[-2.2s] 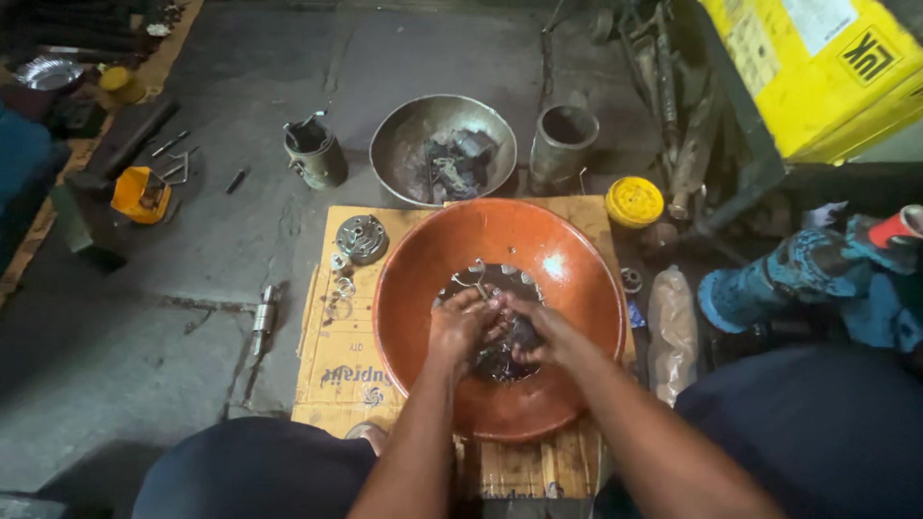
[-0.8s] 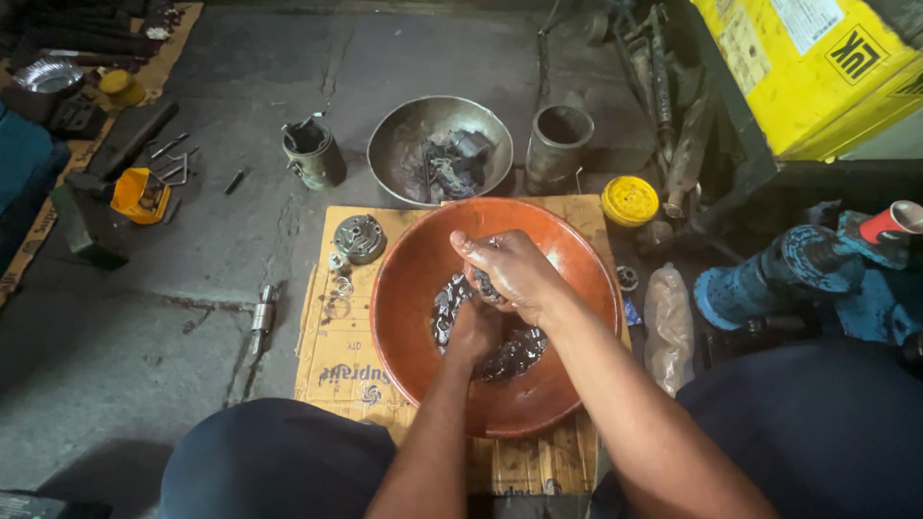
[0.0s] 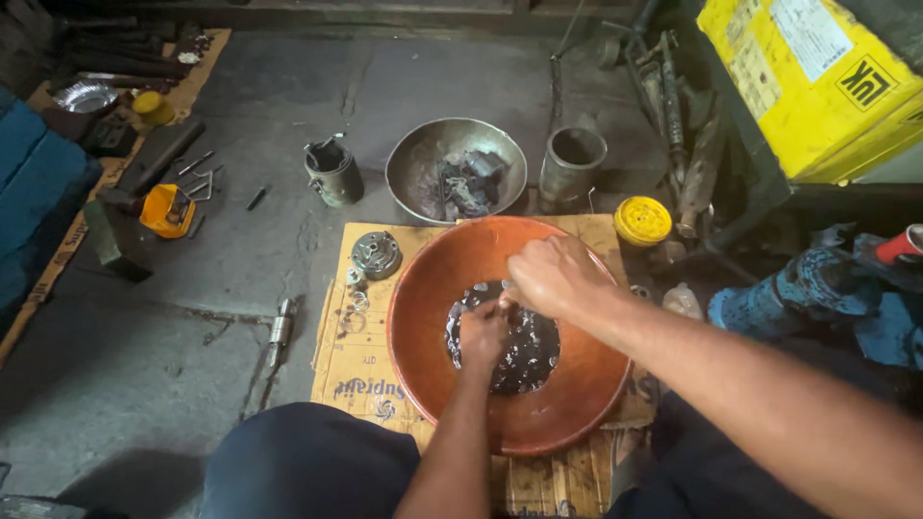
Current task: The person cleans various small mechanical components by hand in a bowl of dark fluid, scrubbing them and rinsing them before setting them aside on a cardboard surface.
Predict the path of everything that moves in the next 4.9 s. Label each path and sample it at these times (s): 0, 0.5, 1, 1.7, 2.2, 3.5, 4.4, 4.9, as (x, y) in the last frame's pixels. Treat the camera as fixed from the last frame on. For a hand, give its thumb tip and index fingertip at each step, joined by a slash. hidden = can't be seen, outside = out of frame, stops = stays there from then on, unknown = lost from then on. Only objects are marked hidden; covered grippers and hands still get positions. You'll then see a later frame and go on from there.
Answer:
dark scrubbing rag: hidden hidden hidden hidden (532, 284) (539, 337) stops
left hand: (506, 305)/(507, 305) (512, 313)/(509, 297) (509, 311)/(513, 314) (519, 323)/(519, 305) (535, 322)/(519, 290) (488, 371)/(462, 360) (461, 387)/(448, 375) (472, 387)/(451, 375)
right hand: (506, 296)/(532, 278) (521, 281)/(541, 278) (524, 290)/(544, 281) (524, 287)/(544, 277) (524, 301)/(527, 294) (521, 347)/(533, 343) stops

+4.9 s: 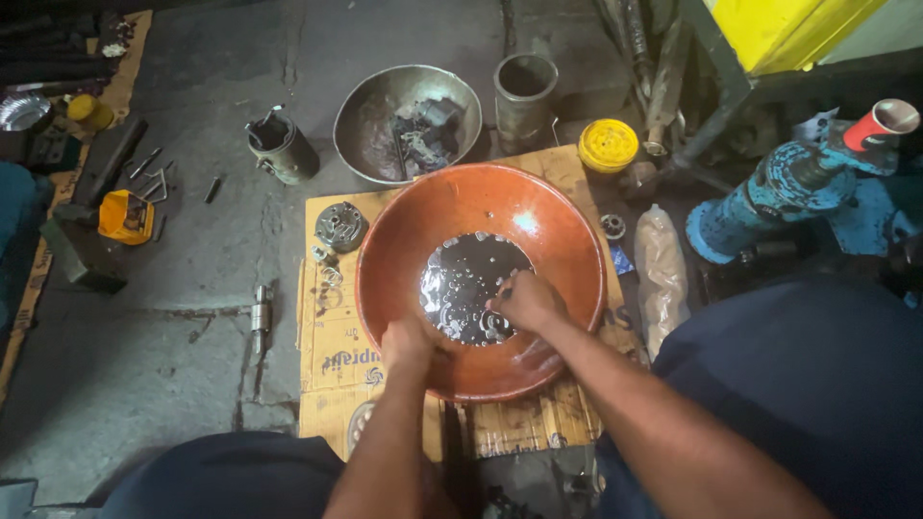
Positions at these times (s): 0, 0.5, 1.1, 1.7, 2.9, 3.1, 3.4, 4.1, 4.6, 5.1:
dark scrubbing rag: (505, 293) (504, 296) (503, 294) (506, 294) (502, 306) (499, 300) (498, 299) (468, 315) (497, 323) (527, 330)
left hand: (447, 352)/(426, 342) (434, 334)/(424, 331) (455, 343)/(436, 334) (462, 360)/(448, 351) (334, 342)/(314, 331) (333, 332)/(309, 312) (310, 307)/(282, 302) outside outside outside
right hand: (490, 307)/(502, 300) (488, 308)/(501, 299) (489, 307)/(502, 295) (489, 302)/(501, 297) (486, 311)/(498, 309) (481, 304)/(493, 305) (481, 306)/(494, 307) (452, 330)/(464, 320) (526, 317)/(533, 319) (516, 333)/(526, 335)

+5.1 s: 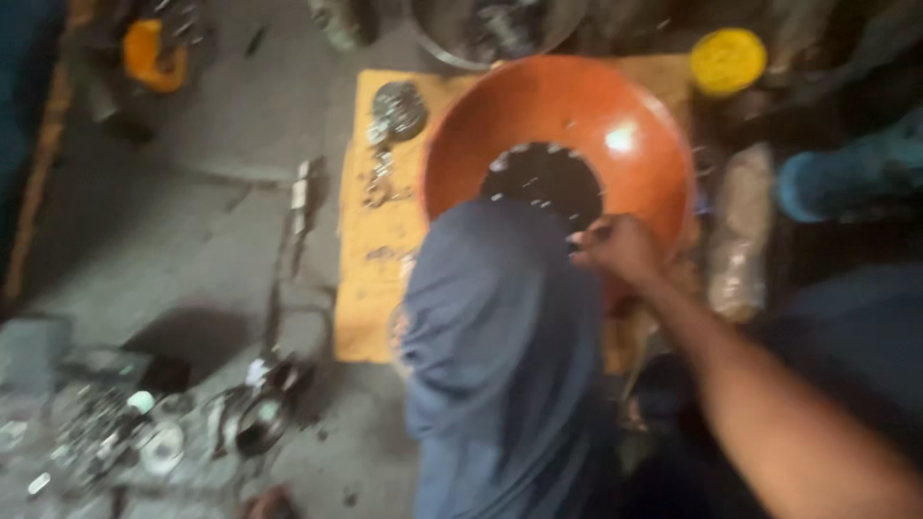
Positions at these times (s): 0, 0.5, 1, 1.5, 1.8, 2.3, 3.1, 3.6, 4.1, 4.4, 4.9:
dark scrubbing rag: (600, 234) (606, 208) (589, 233) (587, 242) (586, 220) (563, 216) (553, 221) (546, 222) (596, 174) (602, 153) (564, 160)
round metal cover with central hub: (303, 458) (380, 346) (508, 222) (502, 219) (455, 227) (461, 206) (469, 209) (483, 202) (500, 195) (549, 206) (553, 207)
left hand: (343, 408)/(296, 412) (389, 296)/(474, 136) (423, 196)/(519, 157) (436, 197)/(500, 161) (409, 212)/(426, 195) (416, 192)/(427, 174) (421, 190)/(436, 172) (430, 180)/(460, 157) (442, 186)/(480, 156) (484, 188)/(540, 158) (502, 190)/(545, 164)
right hand: (589, 234)/(596, 239) (598, 215)/(615, 192) (578, 231)/(591, 220) (587, 241)/(581, 220) (579, 212)/(580, 199) (571, 232)/(562, 223) (564, 223)/(560, 206) (556, 247)/(541, 220) (573, 139)/(563, 141) (569, 155)/(552, 145) (567, 188)/(546, 167)

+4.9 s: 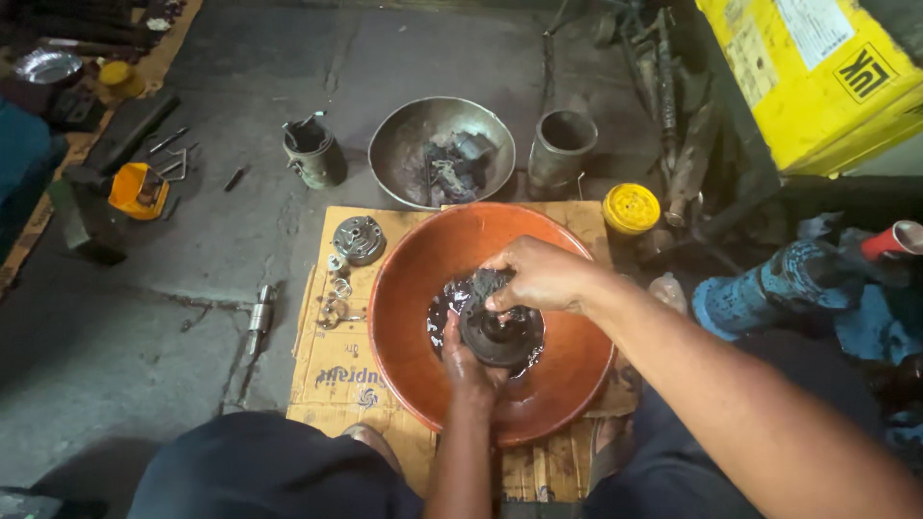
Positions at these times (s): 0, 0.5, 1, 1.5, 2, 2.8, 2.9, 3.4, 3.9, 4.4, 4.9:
dark scrubbing rag: (493, 290) (485, 286) (500, 290) (523, 262) (525, 241) (513, 256) (515, 261) (511, 269) (523, 251) (507, 258) hidden
round metal cover with central hub: (498, 329) (487, 324) (484, 318) (485, 312) (495, 260) (496, 282) (497, 285) (502, 278) (491, 265) (485, 274) hidden
left hand: (451, 314)/(486, 293) (439, 308)/(473, 291) (436, 304)/(469, 282) (459, 297)/(468, 283) (466, 226)/(492, 207) (481, 252)/(508, 245) (483, 260)/(510, 255) (480, 262)/(496, 243) (464, 231)/(494, 228) (451, 237)/(493, 235) (345, 262)/(374, 249)
right hand: (496, 311)/(481, 295) (481, 304)/(472, 293) (509, 311)/(507, 302) (524, 284)/(520, 259) (524, 260)/(507, 235) (518, 267)/(516, 257) (517, 279)/(512, 264) (507, 260)/(509, 277) (512, 246)/(511, 245) (495, 261)/(500, 245) (385, 281)/(392, 282)

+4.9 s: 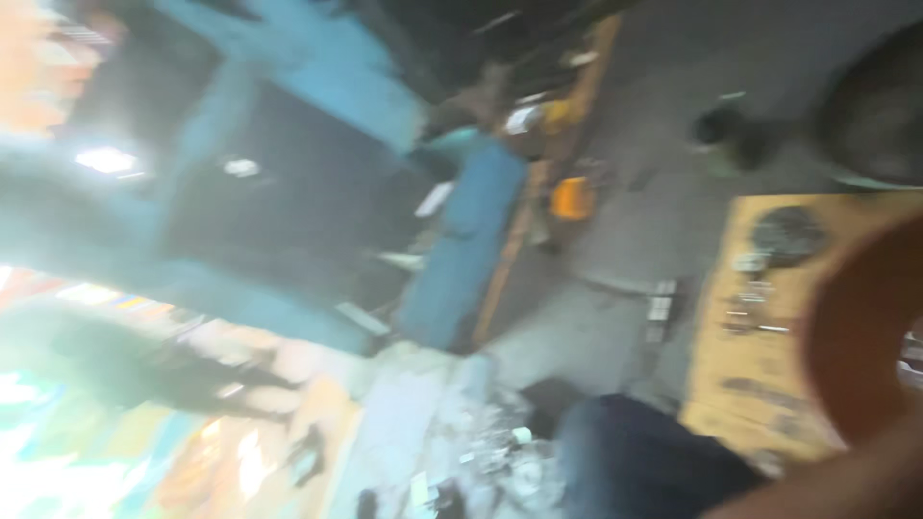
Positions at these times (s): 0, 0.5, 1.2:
left hand: (576, 264)/(613, 242) (574, 274)/(619, 256) (729, 234)/(773, 226)
right hand: (630, 272)/(639, 272) (621, 274)/(631, 279) (878, 336)/(868, 321)

